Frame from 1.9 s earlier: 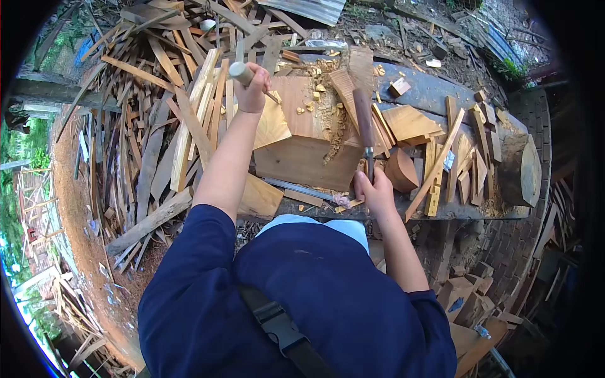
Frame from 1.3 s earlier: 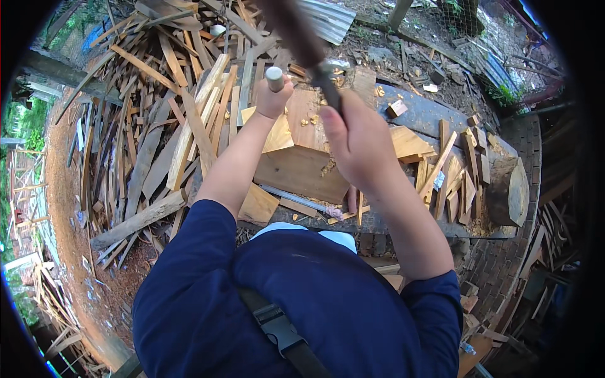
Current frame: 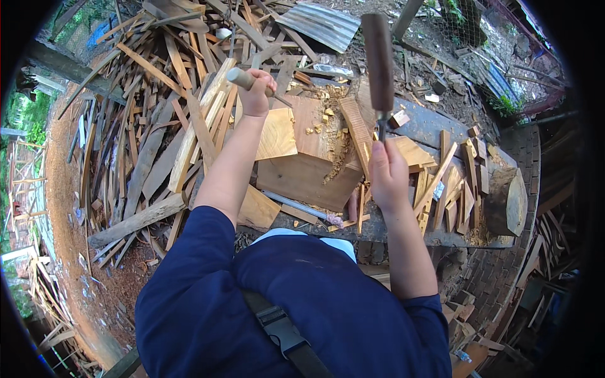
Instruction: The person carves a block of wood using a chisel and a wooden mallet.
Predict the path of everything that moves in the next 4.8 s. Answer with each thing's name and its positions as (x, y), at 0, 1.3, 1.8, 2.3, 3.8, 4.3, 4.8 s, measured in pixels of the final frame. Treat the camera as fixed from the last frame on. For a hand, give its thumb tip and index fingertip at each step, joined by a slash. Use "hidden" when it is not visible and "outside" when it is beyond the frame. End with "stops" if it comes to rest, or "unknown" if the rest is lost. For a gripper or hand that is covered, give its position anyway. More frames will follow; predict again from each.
narrow chisel with pale handle: (258, 87) (281, 93) (281, 94) (287, 92) (300, 97) (293, 95) (266, 90)
wide chisel with thick dark brown handle: (383, 106) (356, 117) (352, 119) (355, 86) (311, 92) (347, 105) (376, 99)
left hand: (264, 78)/(261, 79) (293, 91)/(290, 91) (294, 92)/(290, 93) (299, 95)/(296, 93) (314, 102)/(312, 96) (307, 102)/(305, 99) (275, 80)/(271, 83)
right hand: (379, 142)/(373, 152) (354, 152)/(359, 169) (351, 154)/(356, 170) (345, 127)/(348, 138) (328, 125)/(329, 131) (325, 139)/(329, 147) (367, 136)/(358, 153)

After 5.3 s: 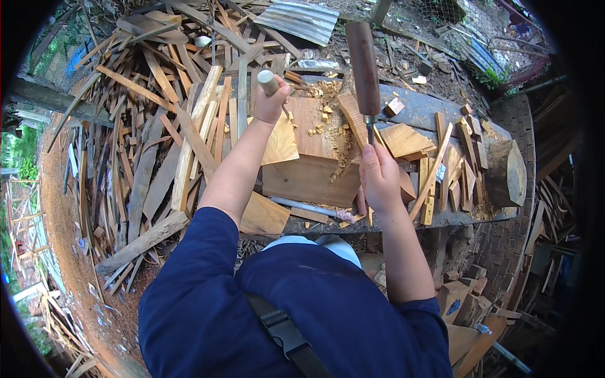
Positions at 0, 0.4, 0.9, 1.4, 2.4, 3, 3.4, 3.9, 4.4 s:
narrow chisel with pale handle: (275, 94) (276, 93) (281, 93) (288, 96) (294, 94) (265, 90) (277, 91) (286, 89) (285, 89)
wide chisel with thick dark brown handle: (370, 110) (354, 106) (355, 110) (309, 106) (319, 111) (392, 97) (381, 114) (379, 67) (356, 85)
left hand: (287, 88)/(283, 89) (289, 89)/(285, 91) (295, 89)/(290, 91) (308, 92)/(305, 91) (314, 100)/(310, 98) (274, 83)/(269, 84) (290, 90)/(284, 89) (300, 93)/(296, 90) (299, 92)/(294, 89)
right hand: (365, 147)/(363, 166) (353, 144)/(354, 162) (355, 146)/(357, 164) (328, 137)/(340, 145) (337, 139)/(342, 145) (384, 136)/(374, 156) (375, 150)/(370, 169) (375, 109)/(366, 126) (353, 128)/(348, 145)

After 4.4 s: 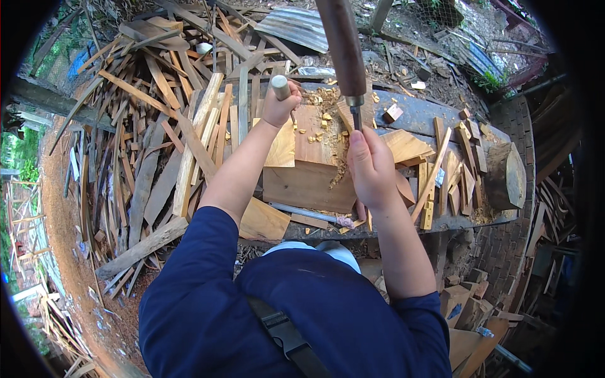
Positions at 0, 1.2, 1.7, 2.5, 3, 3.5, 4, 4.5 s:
narrow chisel with pale handle: (285, 96) (293, 103) (292, 144) (360, 205) (350, 199) (356, 205) (314, 168) (310, 132)
wide chisel with thick dark brown handle: (354, 93) (334, 120) (345, 140) (377, 197) (362, 189) (364, 193) (334, 168) (392, 185)
square yellow wood block: (275, 144) (275, 144) (275, 144) (248, 145) (235, 140) (284, 143) (294, 142) (294, 142)
left hand: (298, 100)/(294, 97) (308, 103)/(307, 99) (301, 132)/(296, 132) (242, 163)/(246, 144) (217, 148)/(219, 143) (267, 145)/(255, 146) (313, 156)/(307, 152) (321, 125)/(314, 126)
right hand: (351, 134)/(346, 151) (342, 152)/(348, 160) (326, 166)/(339, 161) (365, 226)/(371, 225) (362, 220)/(366, 217) (368, 223)/(372, 221) (348, 193)/(351, 183) (383, 202)/(380, 198)

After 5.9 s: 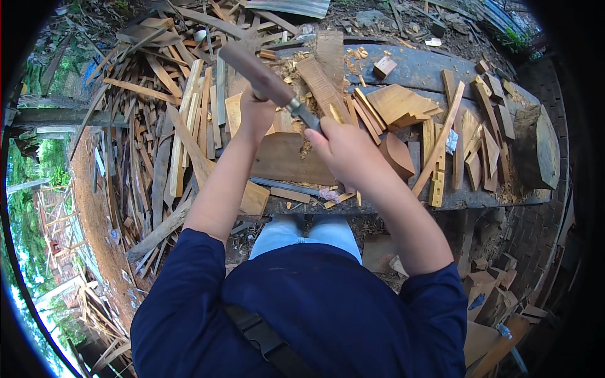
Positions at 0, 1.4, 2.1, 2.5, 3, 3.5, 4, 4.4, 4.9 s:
narrow chisel with pale handle: (259, 94) (275, 158) (379, 156) hidden hidden hidden hidden hidden hidden
wide chisel with thick dark brown handle: (287, 100) (316, 103) (317, 104) (301, 79) (304, 80) (310, 83) (258, 60) (237, 81) (239, 50)
square yellow wood block: (248, 113) (248, 113) (243, 111) (234, 117) (241, 117) (241, 118) (241, 117) (242, 115) (237, 116)
left hand: (283, 88)/(276, 85) (279, 142)/(276, 138) (253, 139)/(246, 108) (226, 124)/(225, 117) (236, 126)/(231, 120) stops
right hand: (315, 123)/(330, 133) (323, 126)/(322, 121) (371, 151)/(384, 145) (300, 93)/(306, 90) (300, 82)/(306, 76) (308, 45)/(307, 30) (254, 20)/(253, 24) (222, 72)/(224, 69) (263, 7)/(230, 0)

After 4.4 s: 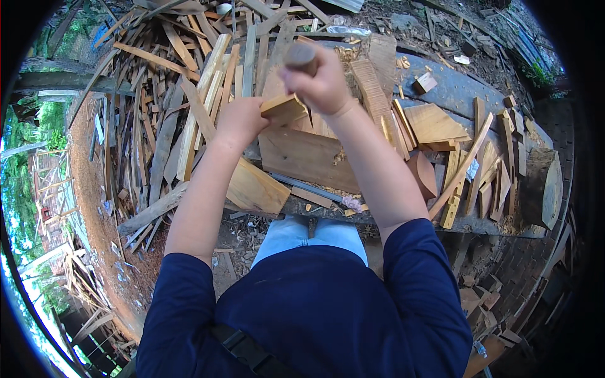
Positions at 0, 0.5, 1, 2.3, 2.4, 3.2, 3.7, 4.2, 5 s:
wide chisel with thick dark brown handle: (302, 76) (334, 46) (325, 47) (311, 58) (351, 43) (331, 50) (365, 39) (317, 37) (306, 56)
right hand: (293, 63)/(292, 59) (420, 23)/outside (447, 9)/outside (332, 38)/(293, 40) (407, 21)/(332, 10) (419, 30)/(325, 9) (427, 24)/(340, 6) (349, 19)/(290, 21) (310, 37)/(288, 43)

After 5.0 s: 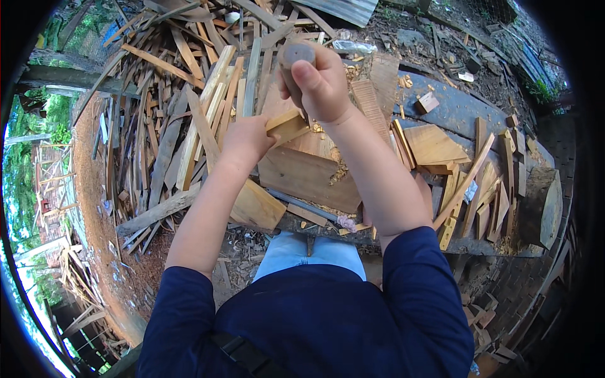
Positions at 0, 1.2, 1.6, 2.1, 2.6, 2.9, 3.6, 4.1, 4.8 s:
wide chisel with thick dark brown handle: (300, 80) (332, 83) (278, 87) (277, 99) (284, 100) (301, 86) (315, 86) (300, 82) (291, 85)
square yellow wood block: (285, 128) (288, 120) (274, 125) (269, 128) (261, 126) (259, 111) (272, 135) stops
left hand: (277, 138)/(265, 131) (276, 134)/(268, 128) (266, 135)/(258, 128) (261, 137)/(252, 132) (257, 137)/(251, 132) (247, 131)/(249, 121) (277, 168)/(279, 129) (279, 164)/(282, 127) (266, 149)/(256, 129)
right hand: (300, 65)/(282, 66) (352, 67)/(308, 61) (274, 106)/(264, 91) (290, 107)/(265, 88) (277, 131)/(260, 98) (338, 104)/(298, 86) (332, 53)/(324, 52) (313, 49)/(305, 50) (305, 48)/(300, 51)

